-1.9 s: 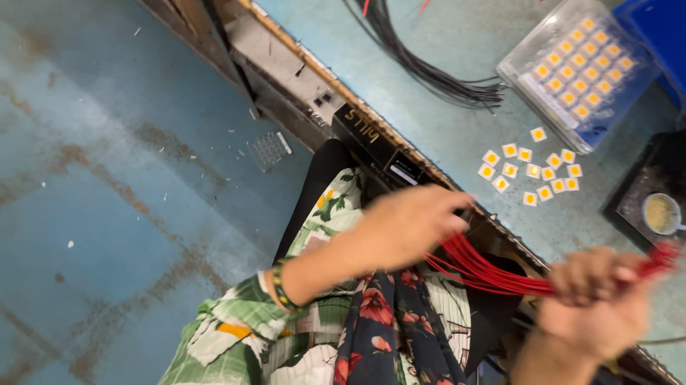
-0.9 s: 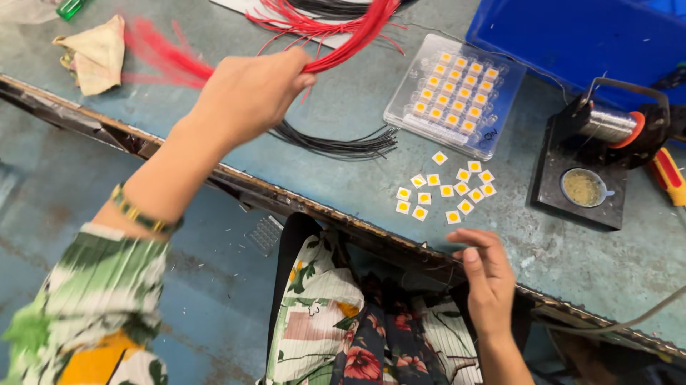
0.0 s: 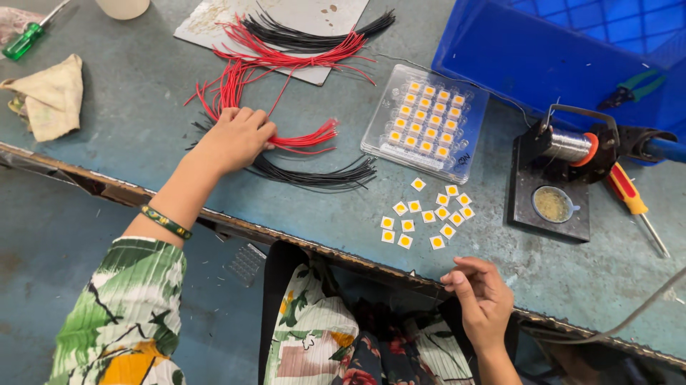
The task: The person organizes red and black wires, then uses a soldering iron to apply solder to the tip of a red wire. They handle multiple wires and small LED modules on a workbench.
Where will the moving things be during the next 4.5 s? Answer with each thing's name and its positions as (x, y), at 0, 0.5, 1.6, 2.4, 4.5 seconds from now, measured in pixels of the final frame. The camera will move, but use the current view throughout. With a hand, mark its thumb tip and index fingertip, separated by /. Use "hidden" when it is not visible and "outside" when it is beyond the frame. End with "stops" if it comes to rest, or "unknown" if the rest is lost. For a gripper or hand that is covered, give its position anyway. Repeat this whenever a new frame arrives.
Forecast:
left hand: (277, 144)/(276, 128) (388, 165)/(399, 149) (348, 172)/(346, 161) (343, 187)/(341, 171) unknown
right hand: (457, 274)/(458, 261) (444, 277)/(444, 266) (441, 283)/(439, 276) (441, 295)/(439, 289) (459, 283)/(457, 278)

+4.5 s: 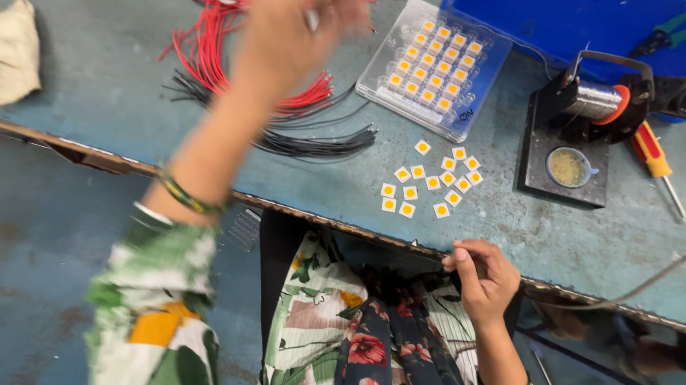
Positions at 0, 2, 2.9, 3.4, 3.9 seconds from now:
single red wire: hidden (216, 93) (273, 174) (268, 165) (271, 167)
blue-handled soldering iron: (675, 102) (675, 102) (675, 102) outside (644, 166)
right hand: (461, 249)/(459, 244) (459, 249)/(457, 245) (632, 166)/outside outside (680, 205)/(679, 187)

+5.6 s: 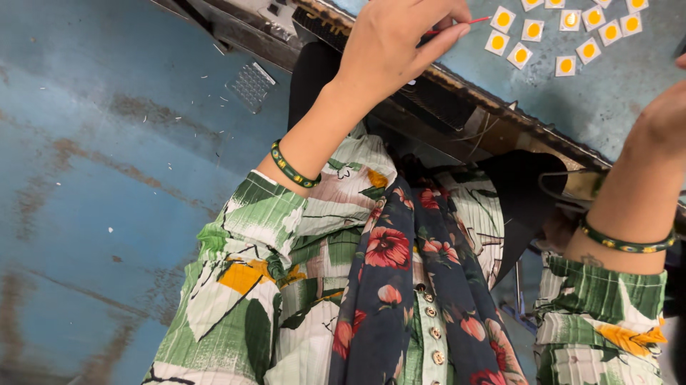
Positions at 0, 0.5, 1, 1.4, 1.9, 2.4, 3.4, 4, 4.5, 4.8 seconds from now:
single red wire: (466, 22) outside outside stops
left hand: (469, 27)/(462, 17) (459, 36)/(454, 29) (465, 44)/(460, 39) (459, 48)/(457, 41) (463, 47)/(459, 39) (467, 46)/(463, 38) (468, 44)/(462, 36) (469, 42)/(462, 36) (470, 39)/(461, 35) (471, 37)/(462, 33)

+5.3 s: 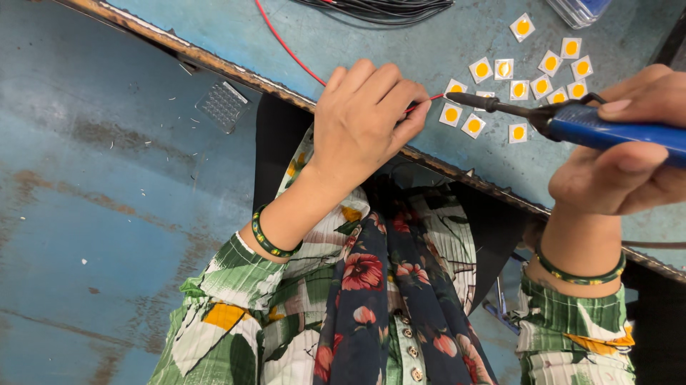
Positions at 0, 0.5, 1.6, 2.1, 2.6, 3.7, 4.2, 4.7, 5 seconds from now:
single red wire: (300, 64) (300, 62) (299, 63) (302, 63) (299, 62) (299, 61) (298, 60) (290, 53) (278, 45)
blue-handled soldering iron: (584, 125) (583, 121) (580, 121) (575, 121) (605, 122) (572, 118) (640, 121) outside outside
right hand: (636, 160)/(615, 118) (635, 153)/(629, 112) (631, 151)/(629, 108) (609, 147)/(609, 103) (667, 160)/(645, 132) (601, 147)/(610, 96) (675, 169)/(649, 129) outside outside

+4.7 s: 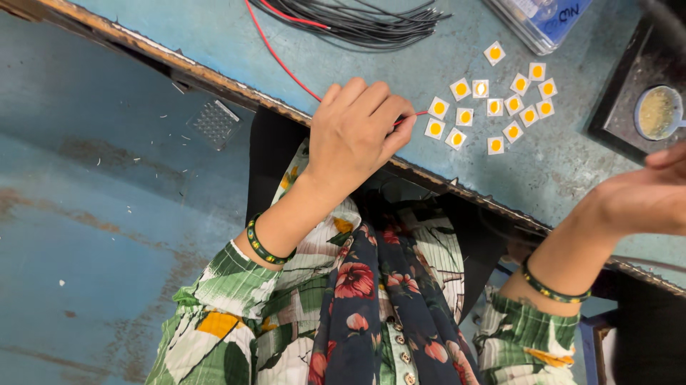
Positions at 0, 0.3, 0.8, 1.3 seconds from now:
single red wire: (289, 73) (279, 65) (268, 62) (245, 45)
blue-handled soldering iron: (670, 21) (684, 152) (678, 169) (664, 167)
white and yellow LED module: (438, 108) (438, 108) (438, 108) (435, 76)
left hand: (413, 116)/(403, 115) (409, 117)/(401, 117) (404, 117)/(398, 113) (396, 112)/(396, 87)
right hand: outside outside/(673, 182) outside/(666, 189) (684, 213)/(673, 173)

